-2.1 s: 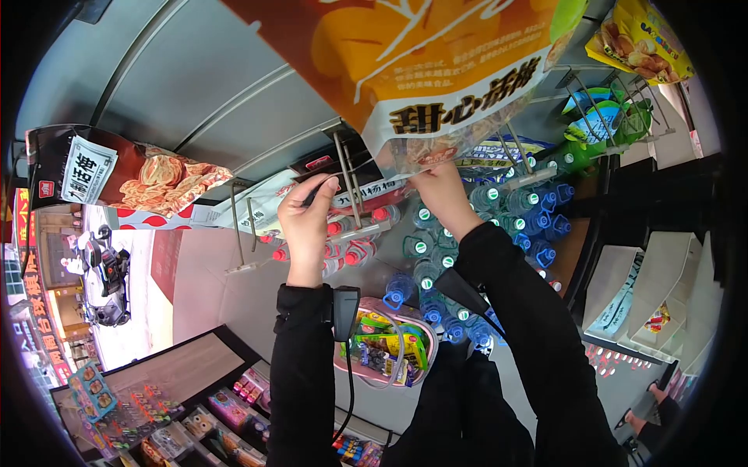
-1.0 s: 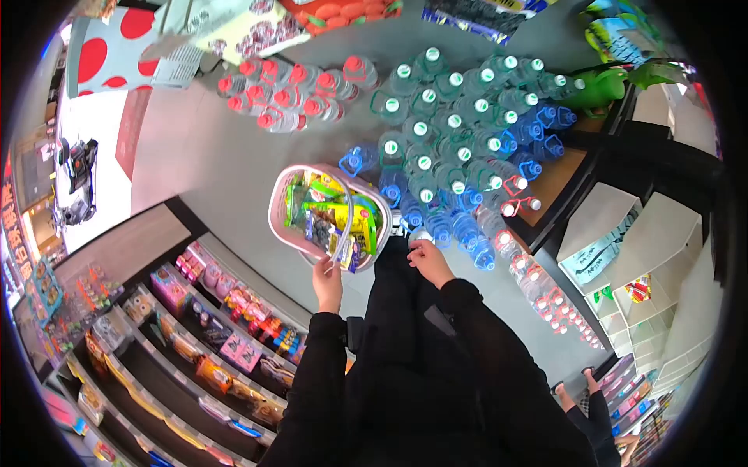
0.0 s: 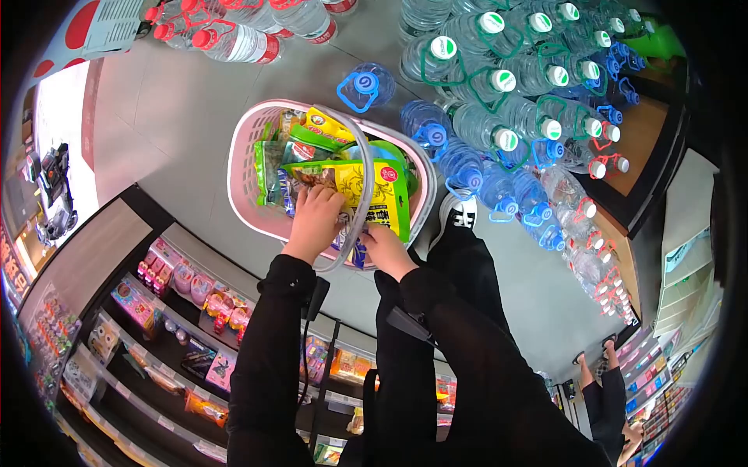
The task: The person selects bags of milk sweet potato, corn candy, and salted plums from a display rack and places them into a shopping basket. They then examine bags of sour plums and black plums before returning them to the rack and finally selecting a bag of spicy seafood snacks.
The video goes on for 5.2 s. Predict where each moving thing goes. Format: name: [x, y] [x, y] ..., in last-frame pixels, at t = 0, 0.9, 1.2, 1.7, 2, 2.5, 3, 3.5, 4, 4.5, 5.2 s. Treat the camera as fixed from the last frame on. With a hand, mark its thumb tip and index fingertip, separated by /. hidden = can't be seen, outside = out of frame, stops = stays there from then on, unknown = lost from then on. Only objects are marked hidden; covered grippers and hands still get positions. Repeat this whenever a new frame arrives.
blue black-plum bag: [333, 228] [118, 322] hidden hidden hidden hidden hidden hidden hidden hidden hidden
left hand: [340, 217]/[342, 197] [112, 381]/[99, 347] unknown
right hand: [362, 235]/[359, 227] [343, 441]/[339, 395] unknown

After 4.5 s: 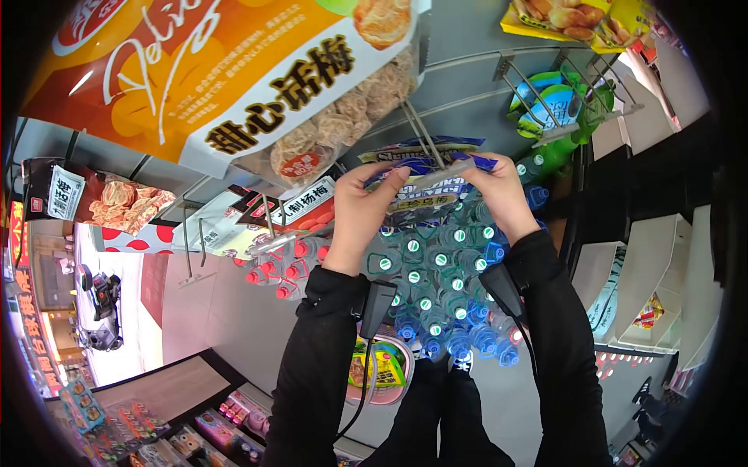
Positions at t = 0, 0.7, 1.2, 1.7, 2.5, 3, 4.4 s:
blue black-plum bag: [425, 190] [424, 172] [420, 177] stops
green and yellow spicy crab snack bag: [378, 368] [378, 368] [378, 368] [378, 368] [381, 380] [399, 449] [544, 424]
left hand: [405, 173]/[402, 167] [394, 168]/[377, 161] [368, 330]/[363, 320] [367, 417]/[369, 413] [380, 393]/[383, 390] [380, 434]/[363, 414] [514, 453]/[516, 436]
right hand: [458, 168]/[452, 158] [454, 164]/[462, 150] [465, 339]/[468, 323] [419, 398]/[419, 392] [397, 381]/[399, 378] [415, 455]/[419, 449] [564, 439]/[564, 417]

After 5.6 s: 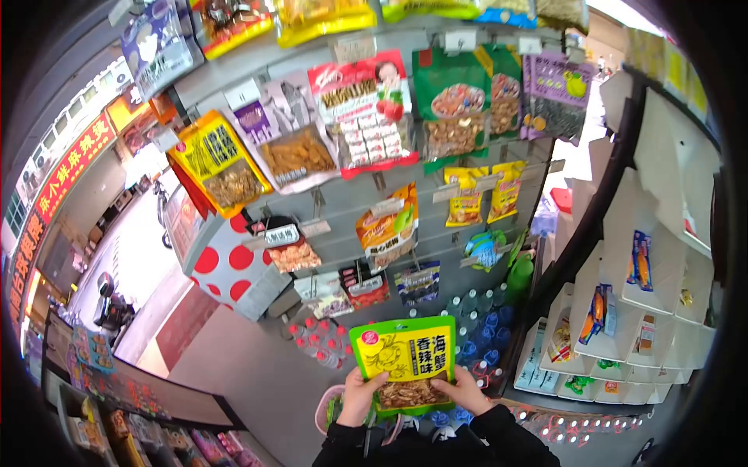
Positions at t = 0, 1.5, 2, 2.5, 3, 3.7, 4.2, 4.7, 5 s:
green and yellow spicy crab snack bag: [404, 364] [420, 367] [424, 372] [463, 369] [457, 364] [405, 356] [386, 344] stops
left hand: [387, 375]/[383, 363] [396, 374]/[392, 363] [404, 376]/[402, 365] [447, 366]/[446, 359] [441, 364]/[440, 358] [390, 357]/[389, 353] [372, 348]/[372, 343] [371, 352]/[370, 348] [377, 350]/[376, 347]
right hand: [434, 383]/[436, 372] [450, 383]/[451, 367] [453, 388]/[457, 370] [482, 382]/[483, 373] [474, 376]/[477, 370] [423, 367]/[427, 360] [408, 361]/[411, 356] [407, 363]/[409, 358] [414, 366]/[416, 359]

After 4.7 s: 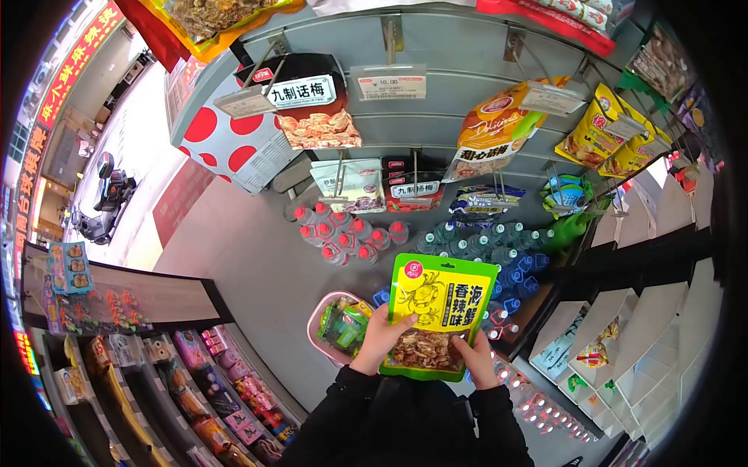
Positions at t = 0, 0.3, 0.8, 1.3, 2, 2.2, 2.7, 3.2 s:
green and yellow spicy crab snack bag: [437, 316] [447, 322] [438, 324] [434, 332] [449, 318] [466, 319] [478, 323] [487, 323]
left hand: [416, 317]/[414, 306] [428, 320]/[425, 310] [420, 321]/[419, 308] [421, 326]/[421, 317] [437, 317]/[435, 308] [454, 317]/[452, 308] [469, 321]/[468, 314] [480, 319]/[478, 313]
right hand: [456, 338]/[460, 329] [465, 345]/[469, 333] [455, 347]/[458, 338] [449, 351]/[454, 342] [463, 337]/[469, 334] [478, 340]/[483, 336] [487, 342]/[488, 339] [495, 341]/[495, 339]

